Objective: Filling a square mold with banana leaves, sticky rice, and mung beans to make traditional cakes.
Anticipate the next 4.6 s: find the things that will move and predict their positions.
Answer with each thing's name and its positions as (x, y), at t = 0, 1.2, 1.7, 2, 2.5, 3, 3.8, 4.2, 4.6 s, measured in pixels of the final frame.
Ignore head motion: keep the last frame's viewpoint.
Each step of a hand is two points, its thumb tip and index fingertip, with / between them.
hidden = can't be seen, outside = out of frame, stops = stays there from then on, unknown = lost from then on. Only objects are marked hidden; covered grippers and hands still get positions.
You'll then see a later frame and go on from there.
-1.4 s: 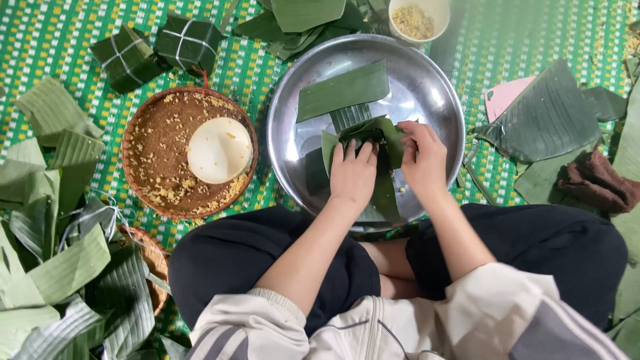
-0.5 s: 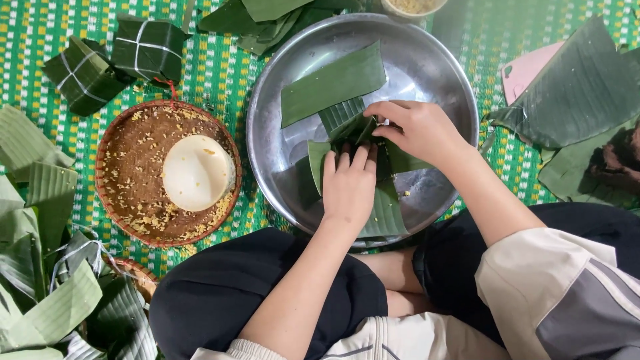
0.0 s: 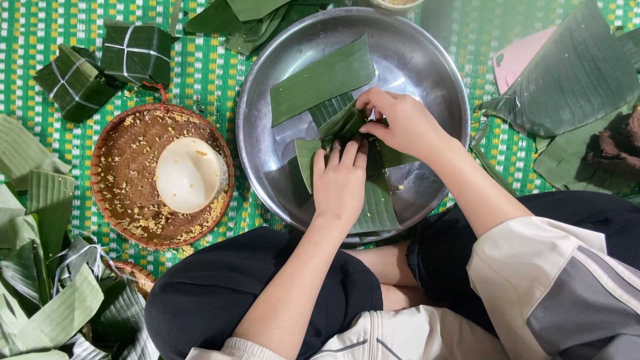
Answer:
banana leaf cake wrapping with square mold: (348, 142) (352, 143) (353, 144) (356, 144) (359, 140) (363, 139) (357, 136) (353, 139) (362, 139)
left hand: (354, 163)/(364, 146) (361, 170)/(366, 153) (362, 165)/(364, 162) (361, 158)/(362, 159) (326, 139)/(317, 134) (329, 140)/(326, 137) (334, 137)/(331, 150) (341, 140)/(338, 148) (356, 156)/(343, 145)
right hand: (366, 131)/(363, 105) (370, 127)/(363, 131) (364, 141)/(348, 133) (375, 146)/(350, 135) (376, 147)/(356, 134) (368, 145)/(347, 128) (371, 150)/(351, 136) (371, 150)/(355, 140) (390, 145)/(364, 134)

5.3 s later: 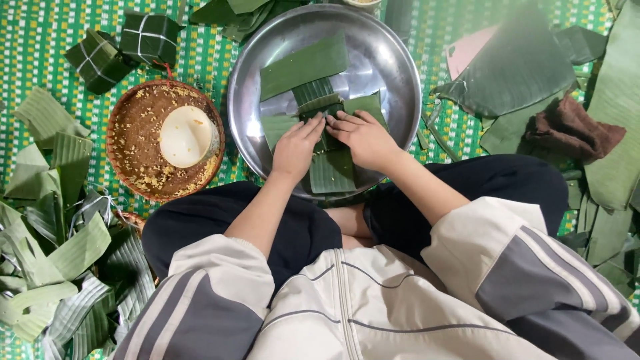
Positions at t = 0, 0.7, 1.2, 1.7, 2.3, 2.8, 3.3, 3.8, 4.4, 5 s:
left hand: (321, 135)/(323, 118) (330, 136)/(335, 129) (335, 149)/(330, 140) (326, 163)/(331, 139) (320, 161)/(331, 137) (319, 161)/(325, 140) (325, 162)/(326, 147) (327, 148)/(322, 154) (325, 164)/(330, 153) (329, 164)/(325, 133)
right hand: (352, 138)/(328, 129) (339, 173)/(331, 152) (322, 207)/(316, 194) (345, 171)/(346, 167) (356, 165)/(350, 157) (361, 165)/(348, 154) (344, 175)/(345, 154) (348, 170)/(346, 153) (346, 158)/(345, 158) (344, 150)/(346, 137)

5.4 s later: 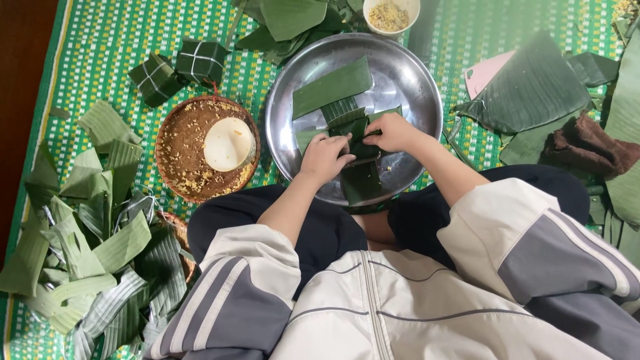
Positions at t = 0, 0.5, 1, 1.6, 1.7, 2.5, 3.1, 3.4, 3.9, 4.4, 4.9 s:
left hand: (351, 158)/(344, 154) (351, 154)/(344, 155) (352, 151)/(344, 153) (350, 146)/(355, 138) (350, 146)/(357, 136) (347, 154)/(369, 129) (344, 155)/(363, 129) (344, 155)/(363, 132) (345, 153)/(368, 132) (346, 157)/(363, 136) (349, 157)/(359, 139)
right hand: (364, 142)/(364, 137) (367, 131)/(366, 127) (365, 130)/(366, 126) (363, 124)/(371, 115) (362, 123)/(370, 115) (408, 122)/(394, 103) (396, 130)/(387, 127) (373, 127)/(377, 121) (377, 123)/(383, 119) (366, 126)/(374, 116) (362, 137)/(370, 124)

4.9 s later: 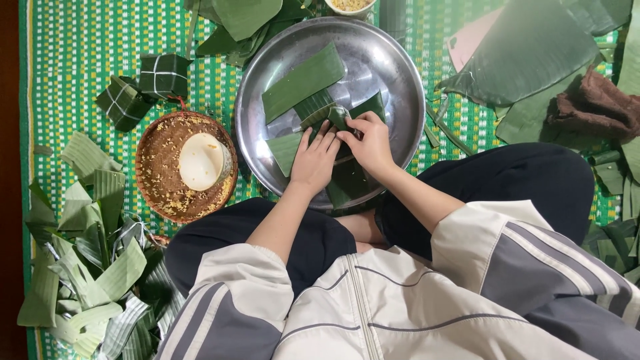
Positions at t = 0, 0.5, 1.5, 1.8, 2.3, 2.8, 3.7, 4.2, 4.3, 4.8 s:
right hand: (339, 133)/(347, 119) (337, 139)/(340, 124) (347, 155)/(339, 139) (349, 159)/(343, 145) (358, 107)/(348, 93) (345, 114)/(334, 110) (337, 121)/(338, 115) (337, 119)/(334, 119) (337, 119)/(334, 118) (331, 115)/(329, 111)

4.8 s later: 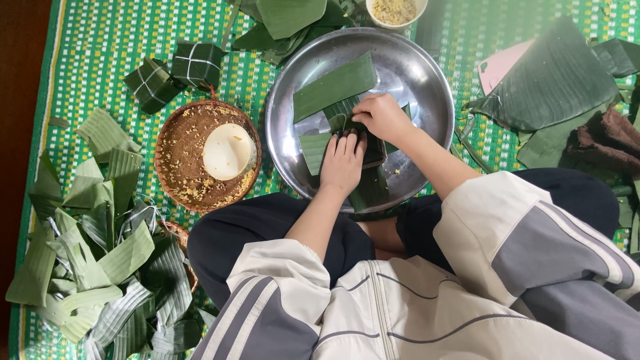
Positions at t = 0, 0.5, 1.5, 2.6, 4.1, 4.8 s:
left hand: (359, 152)/(363, 136) (361, 153)/(362, 140) (361, 148)/(359, 145) (350, 150)/(349, 128) (339, 155)/(330, 149) (348, 159)/(336, 123)
right hand: (354, 118)/(352, 114) (356, 118)/(356, 118) (361, 136)/(351, 133) (345, 168)/(354, 133) (348, 176)/(350, 135) (353, 164)/(352, 137)

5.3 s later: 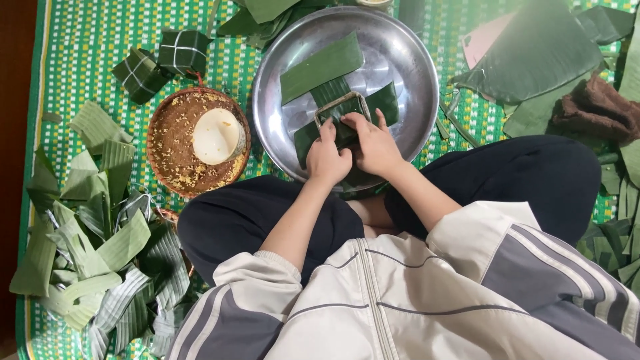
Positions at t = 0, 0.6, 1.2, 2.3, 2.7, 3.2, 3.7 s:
left hand: (345, 153)/(329, 121) (348, 168)/(347, 131) (348, 172)/(347, 128) (338, 137)/(329, 110) (339, 135)/(334, 112) stops
right hand: (356, 152)/(349, 117) (371, 126)/(363, 107) (355, 133)/(361, 132) (356, 133)/(361, 127) (356, 133)/(352, 122) (355, 134)/(351, 120) (353, 134)/(342, 112)

